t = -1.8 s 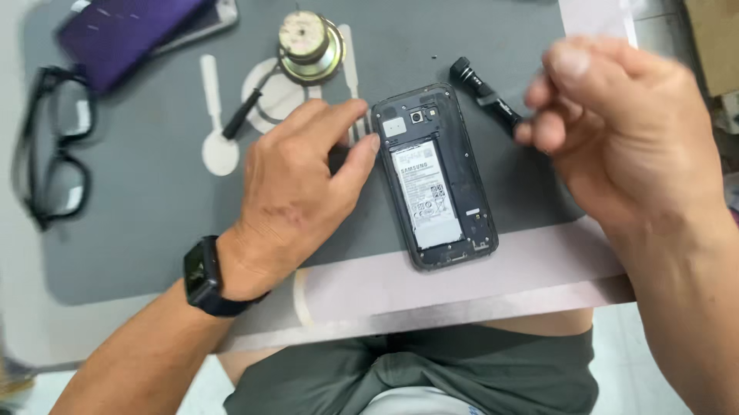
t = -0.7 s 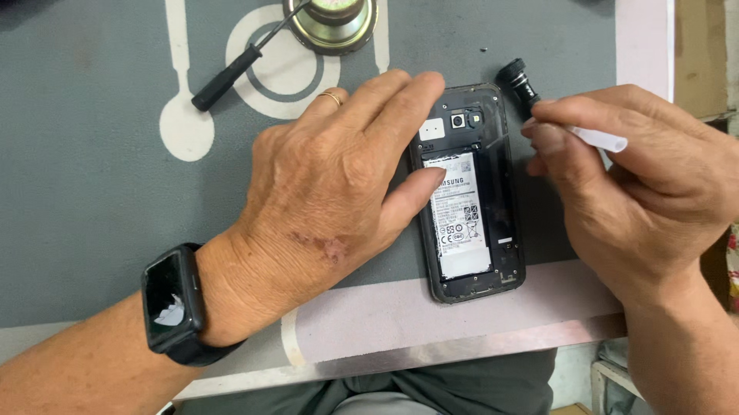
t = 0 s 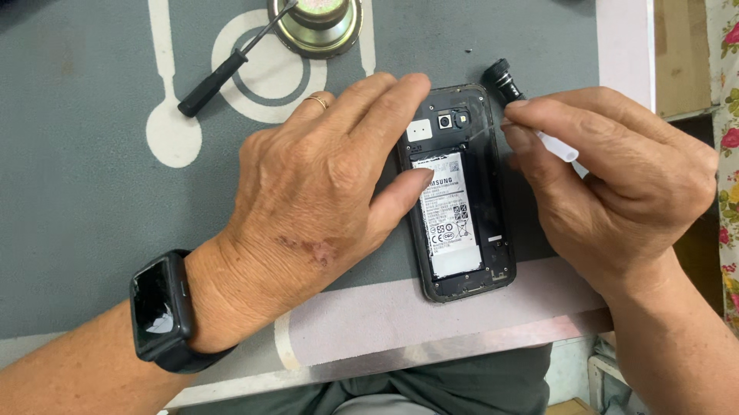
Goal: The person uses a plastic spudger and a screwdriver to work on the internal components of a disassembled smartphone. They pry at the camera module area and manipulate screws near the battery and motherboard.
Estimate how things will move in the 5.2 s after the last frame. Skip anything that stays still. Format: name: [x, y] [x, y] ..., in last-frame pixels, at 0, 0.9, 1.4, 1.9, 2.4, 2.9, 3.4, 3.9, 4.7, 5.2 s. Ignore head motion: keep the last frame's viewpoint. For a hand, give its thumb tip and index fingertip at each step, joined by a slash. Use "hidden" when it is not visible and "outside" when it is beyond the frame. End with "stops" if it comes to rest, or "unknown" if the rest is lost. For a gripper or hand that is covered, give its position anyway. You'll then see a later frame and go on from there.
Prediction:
translucent plastic spudger with thin tip: [543, 138] [526, 147] [531, 147] [533, 134] [545, 143] [572, 114] [530, 150] [506, 157] [505, 142] [514, 131]
right hand: [518, 119]/[514, 116] [499, 118]/[501, 117] [500, 130]/[497, 126] [507, 114]/[502, 118] [509, 121]/[499, 123] [549, 136]/[538, 142] [538, 156]/[534, 143] [525, 161]/[517, 147] [530, 140]/[518, 134] [539, 122]/[526, 113]

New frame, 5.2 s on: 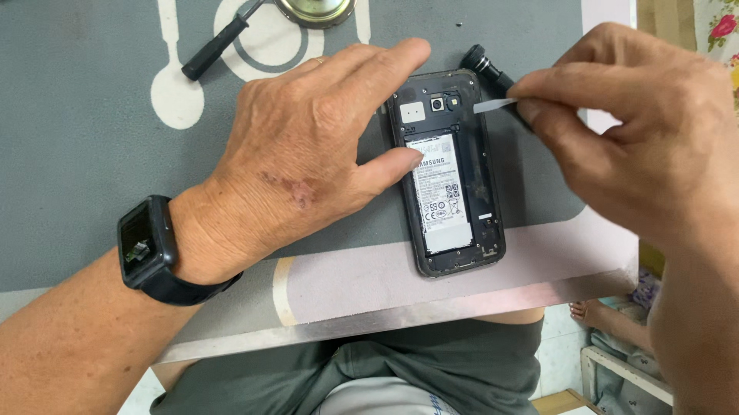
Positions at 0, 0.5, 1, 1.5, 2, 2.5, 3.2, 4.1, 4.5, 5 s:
translucent plastic spudger with thin tip: [502, 103] [508, 105] [564, 113] [575, 143] [559, 16] [535, 24] [428, 35] [464, 99] [467, 107] [469, 117]
left hand: [409, 153]/[420, 48] [411, 153]/[420, 50] [399, 152]/[406, 50] [398, 157]/[409, 55] [482, 109]/[475, 33] [546, 47]/[548, 56] [433, 44]/[426, 63] [463, 80]/[459, 87] [458, 86]/[463, 91] [454, 87]/[477, 96]
right hand: [526, 94]/[513, 85] [534, 97]/[514, 108] [578, 99]/[545, 117] [593, 124]/[549, 146] [565, 65]/[520, 92] [562, 98]/[490, 105] [608, 208]/[604, 215] [610, 240]/[591, 237] stops

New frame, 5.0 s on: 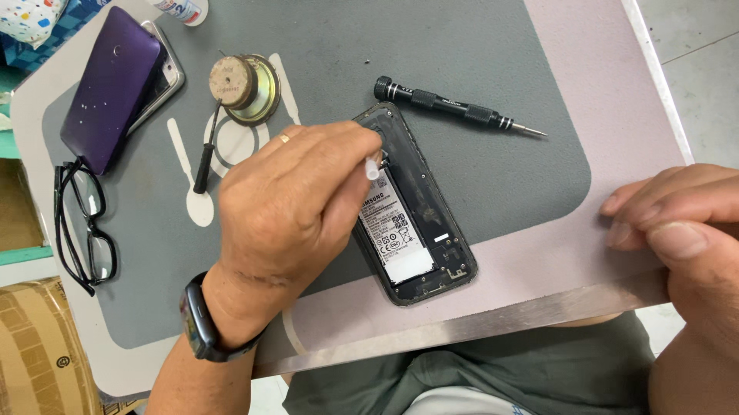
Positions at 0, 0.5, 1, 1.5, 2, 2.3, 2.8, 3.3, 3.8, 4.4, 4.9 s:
translucent plastic spudger with thin tip: [373, 166] [369, 167] [367, 147] [385, 113] [384, 133] [392, 144] [398, 151] [389, 119] [376, 101] [386, 114] [375, 98]
left hand: [346, 147]/[372, 146] [377, 142]/[389, 143] [372, 145]/[367, 144] [401, 145]/[383, 150] [383, 141]/[378, 145] [391, 144]/[378, 147] [394, 148]/[385, 150] [400, 145]/[388, 151] [399, 136]/[383, 153] [390, 137]/[383, 137] [391, 136]/[384, 145]

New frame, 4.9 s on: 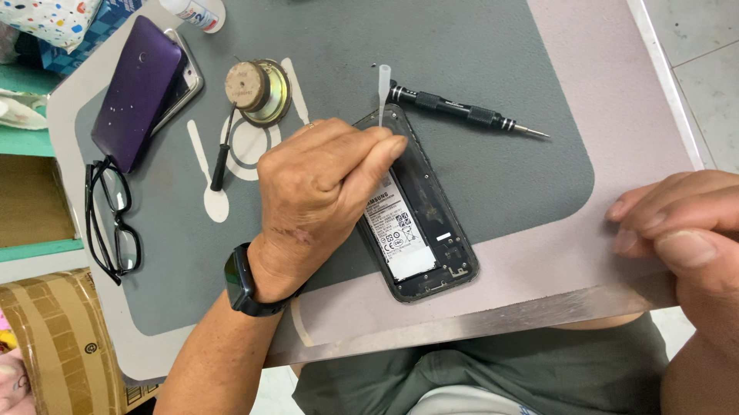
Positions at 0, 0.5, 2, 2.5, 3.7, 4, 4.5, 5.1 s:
translucent plastic spudger with thin tip: [382, 99] [312, 78] [312, 159] [328, 169] [337, 166] [337, 171] [334, 174] [339, 182]
left hand: [397, 136]/[391, 145] [344, 120]/[335, 172] [367, 149]/[359, 132] [385, 140]/[369, 145] [396, 140]/[382, 144] [396, 142]/[380, 147] [382, 136]/[366, 155] [387, 143]/[371, 159]
right hand: [684, 232]/[656, 228] [678, 203]/[675, 247] outside/[725, 299] [712, 292]/[705, 302] [732, 269]/[685, 266] [727, 267]/[680, 264] [712, 265]/[671, 255] [709, 265]/[670, 254]

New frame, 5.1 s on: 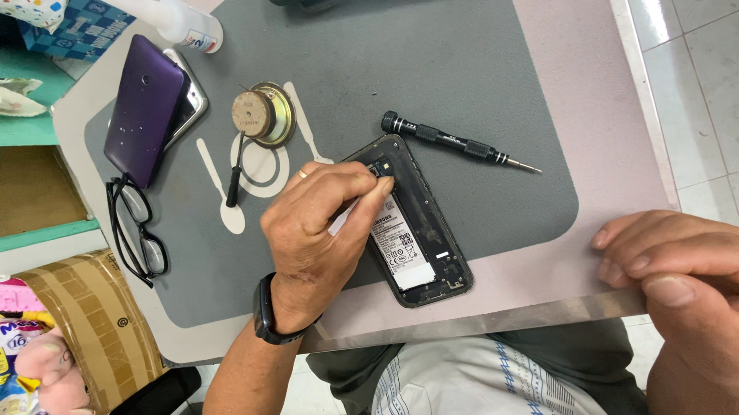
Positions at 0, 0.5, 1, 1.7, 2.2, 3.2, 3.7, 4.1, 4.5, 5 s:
translucent plastic spudger with thin tip: [345, 213] [322, 200] [304, 52] [313, 53] [313, 53] [313, 53] [313, 53] hidden hidden hidden
black precision screwdriver with silver rings: [457, 143] [457, 143] [457, 143] [457, 143] [448, 49] [461, 16] [451, 108] [440, 132] [435, 138] [431, 143]
left hand: [387, 178]/[373, 193] [367, 171]/[360, 184] [291, 66]/[257, 101] [216, 145]/[219, 126] [323, 165]/[332, 158] [318, 168]/[330, 162] [315, 167]/[329, 173] [318, 167]/[328, 172] stops
right hand: [664, 285]/[636, 270] [658, 281]/[633, 266] [650, 259]/[627, 259] [456, 161]/[433, 126] [440, 69]/outside outside [449, 75]/[460, 21] [428, 107]/[427, 73] [423, 112]/[417, 82] [419, 118]/[408, 88]

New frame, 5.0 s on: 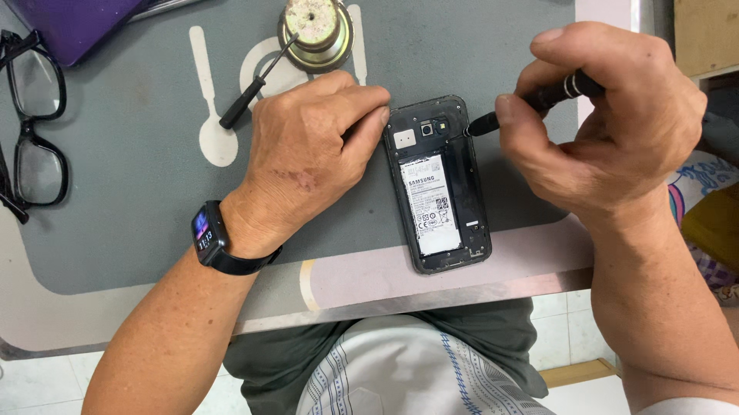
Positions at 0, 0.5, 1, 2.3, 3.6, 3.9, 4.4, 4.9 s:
black precision screwdriver with silver rings: [531, 105] [531, 103] [527, 112] [570, 130] [551, 131] stops
left hand: [378, 108]/[380, 115] [379, 108]/[385, 108] [379, 106]/[386, 108] [374, 106]/[376, 121] [374, 108]/[367, 130] [376, 109]/[373, 124] stops
right hand: [512, 82]/[552, 43] [512, 83]/[546, 46] [506, 93]/[534, 67] [578, 116]/[643, 60] [561, 130]/[609, 75] [558, 125]/[605, 70] [564, 128]/[605, 69] [566, 129]/[611, 74]

